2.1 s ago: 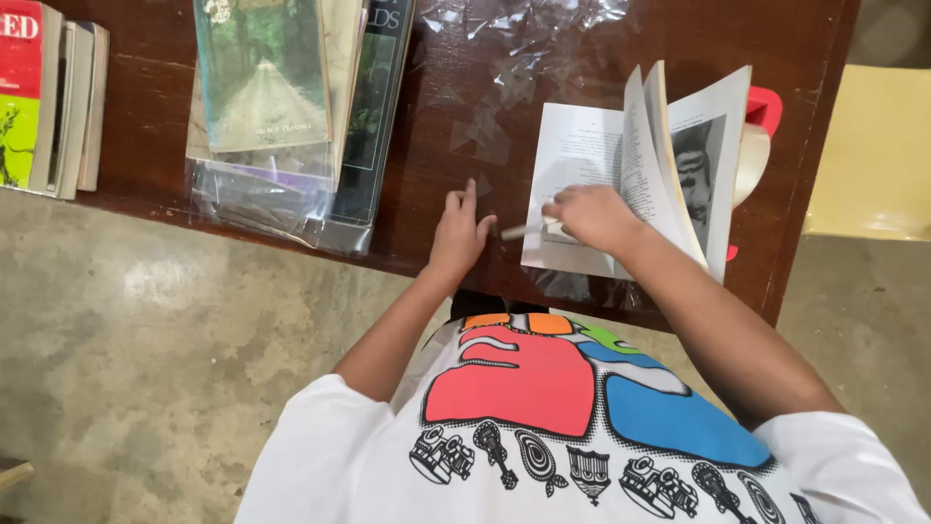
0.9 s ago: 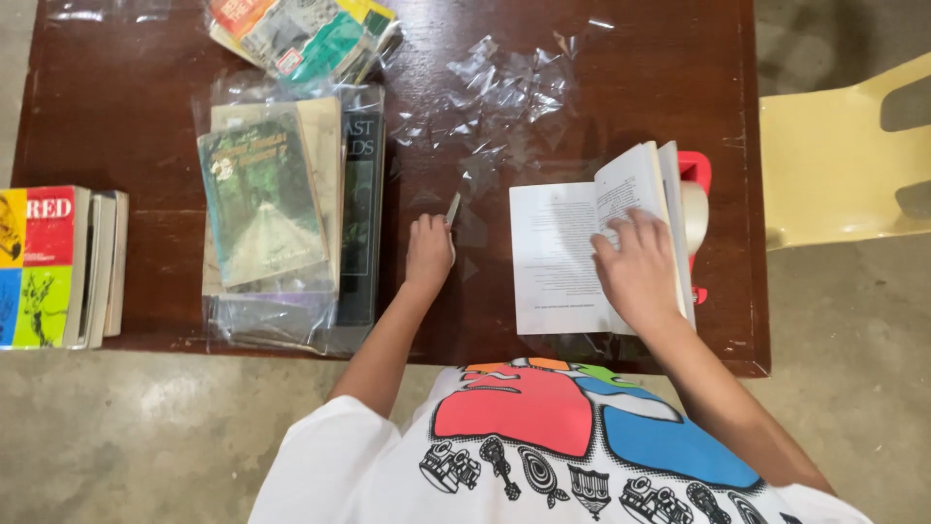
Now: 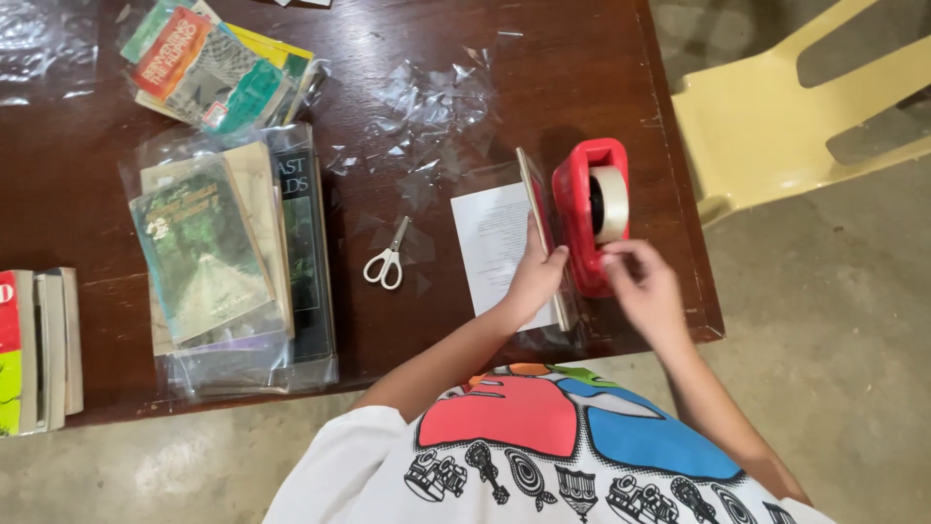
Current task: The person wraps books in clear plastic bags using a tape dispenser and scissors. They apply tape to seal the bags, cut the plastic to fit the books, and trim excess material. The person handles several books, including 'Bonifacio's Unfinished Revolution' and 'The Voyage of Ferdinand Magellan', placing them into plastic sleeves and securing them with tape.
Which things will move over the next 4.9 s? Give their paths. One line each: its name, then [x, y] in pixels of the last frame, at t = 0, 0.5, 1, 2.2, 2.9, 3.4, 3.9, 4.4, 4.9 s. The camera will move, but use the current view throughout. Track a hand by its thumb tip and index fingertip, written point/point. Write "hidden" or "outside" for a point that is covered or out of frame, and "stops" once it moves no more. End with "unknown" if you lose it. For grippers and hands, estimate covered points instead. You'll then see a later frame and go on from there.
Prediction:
paperback book 'Bonifacio's Unfinished Revolution': [527, 247] [521, 243] [519, 237] [535, 258] [555, 265] stops
left hand: [563, 248]/[529, 212] [534, 254]/[513, 208] [548, 245]/[524, 200] [565, 296]/[561, 263] [487, 254]/[478, 222] [481, 250]/[477, 220] [479, 247]/[470, 209] [479, 247]/[476, 217] [481, 246]/[470, 206]
right hand: [604, 262]/[603, 249] [608, 254]/[608, 253] [617, 297]/[614, 296] [486, 183]/[481, 146] [500, 213]/[486, 184] [500, 212]/[488, 193] [487, 233]/[479, 223] [495, 211]/[493, 218] [488, 224]/[493, 229]

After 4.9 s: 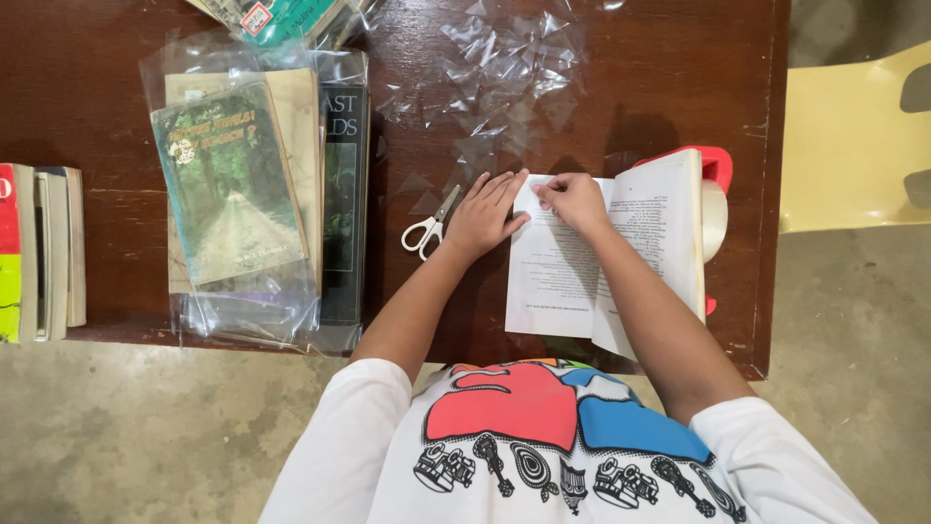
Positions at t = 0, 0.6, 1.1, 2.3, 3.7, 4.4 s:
paperback book 'Bonifacio's Unfinished Revolution': [605, 255] [602, 253] [602, 252] [600, 226] [595, 201] [604, 196]
left hand: [530, 216]/[525, 171] [529, 213]/[528, 179] [530, 212]/[528, 178] [662, 266]/[638, 195] [656, 236]/[643, 167] [526, 317]/[534, 262]
right hand: [539, 192]/[542, 198] [541, 197]/[553, 206] [545, 214]/[577, 205] [725, 247]/[725, 242] [674, 304]/[675, 302] [570, 248]/[579, 222]

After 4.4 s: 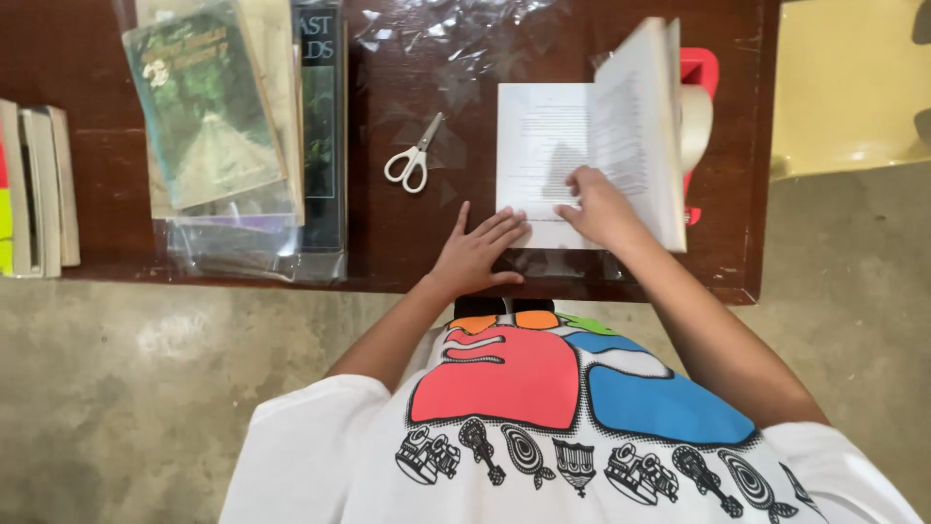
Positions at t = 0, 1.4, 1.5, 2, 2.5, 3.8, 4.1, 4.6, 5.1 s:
left hand: [521, 283]/[528, 227] [547, 285]/[547, 250] [550, 288]/[548, 249] [580, 292]/[565, 243] [603, 275]/[594, 237] [605, 265]/[583, 249] [603, 274]/[584, 253] [602, 270]/[593, 244] [597, 280]/[583, 267]
right hand: [563, 211]/[571, 185] [573, 243]/[564, 199] [569, 242]/[567, 193] [566, 213]/[579, 182] [563, 202]/[565, 194] [519, 228]/[536, 211] [512, 231]/[542, 201] [518, 213]/[560, 177] [506, 221]/[539, 185]

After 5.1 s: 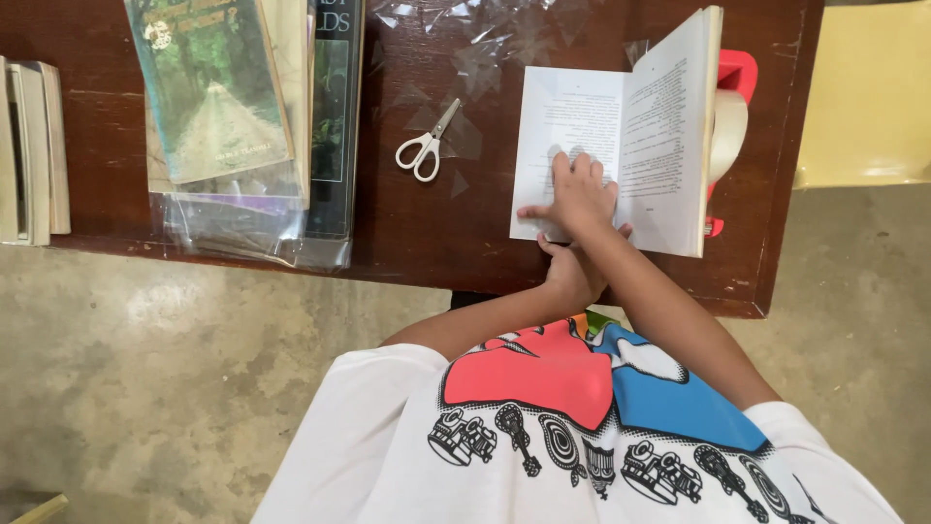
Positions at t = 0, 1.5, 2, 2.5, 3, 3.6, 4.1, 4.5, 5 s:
paperback book 'Bonifacio's Unfinished Revolution': [621, 146] [615, 156] [592, 143] [638, 174] [616, 165] [617, 172] [612, 178] [603, 177] [591, 192]
white-handled scissors: [428, 143] [428, 143] [428, 143] [428, 143] [463, 167] [558, 123] [656, 106] [650, 107] [734, 61]
left hand: [611, 277]/[597, 262] [568, 144]/[559, 163] [547, 165]/[543, 157] [527, 208]/[523, 207] [457, 189]/[449, 176] [535, 122]/[542, 105] [563, 79]/[585, 93] [606, 78]/[634, 53] [586, 87]/[596, 83]
right hand: [520, 210]/[557, 174] [656, 197]/[670, 145] [604, 242]/[623, 211] [653, 187]/[647, 174] [630, 182]/[612, 160] [610, 171]/[618, 150] [609, 159]/[622, 172] [611, 161]/[600, 167] [770, 80]/[666, 91]

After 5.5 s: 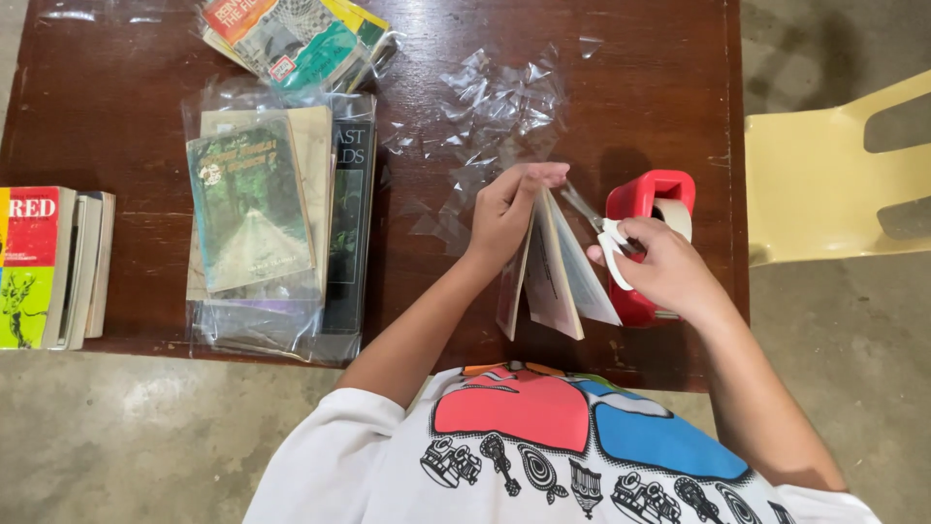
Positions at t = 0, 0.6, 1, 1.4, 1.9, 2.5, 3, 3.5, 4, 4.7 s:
paperback book 'Bonifacio's Unfinished Revolution': [550, 269] [546, 272] [554, 265] [546, 261] [534, 260] [520, 275] [523, 281] [523, 284] [523, 291] [523, 296]
white-handled scissors: [602, 230] [581, 230] [580, 228] [573, 225] [588, 222] [614, 243] [623, 249] [623, 255] [636, 258] [639, 263]
left hand: [542, 165]/[565, 178] [543, 164]/[565, 164] [576, 248]/[536, 171] [569, 247]/[535, 172] [547, 239]/[536, 195] [501, 251]/[569, 173] [508, 260]/[596, 193] [512, 258]/[607, 192] [518, 261]/[613, 203] [523, 265]/[621, 208]
right hand: [607, 258]/[614, 247] [597, 253]/[616, 256] [598, 253]/[619, 257] [587, 254]/[614, 262] [613, 248]/[627, 252] [638, 267]/[634, 257] [651, 270]/[646, 271] [637, 276]/[639, 278] [644, 276]/[658, 293] [646, 280]/[662, 299]

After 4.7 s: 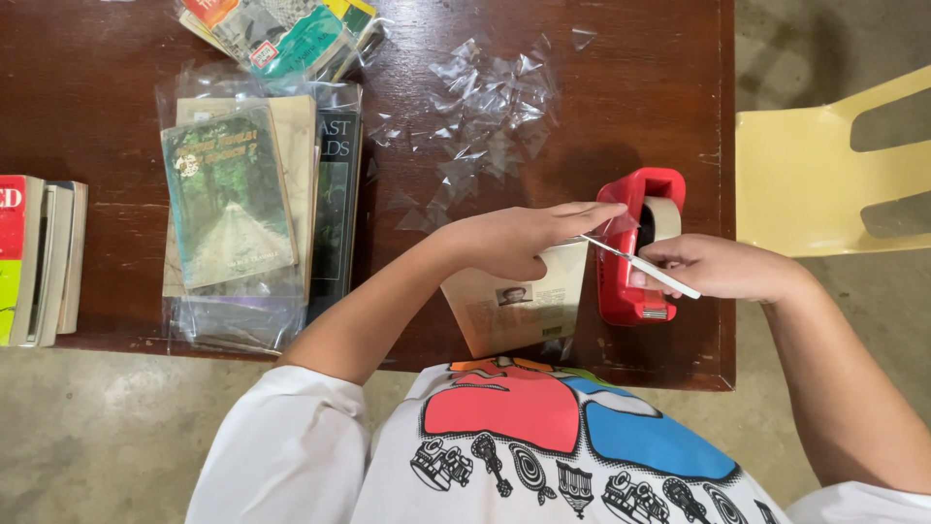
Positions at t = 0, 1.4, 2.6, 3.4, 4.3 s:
paperback book 'Bonifacio's Unfinished Revolution': [518, 294] [500, 297] [491, 234] [556, 243] [532, 265]
white-handled scissors: [639, 263] [616, 266] [615, 232] [621, 201] [571, 239]
left hand: [518, 264]/[617, 208] [506, 251]/[582, 178] [414, 188]/[408, 107] [551, 214]/[534, 125] [537, 160]/[547, 167]
right hand: [639, 280]/[654, 298] [618, 296]/[631, 292] [574, 238]/[608, 218] [583, 219]/[614, 211] [573, 262]/[586, 264]

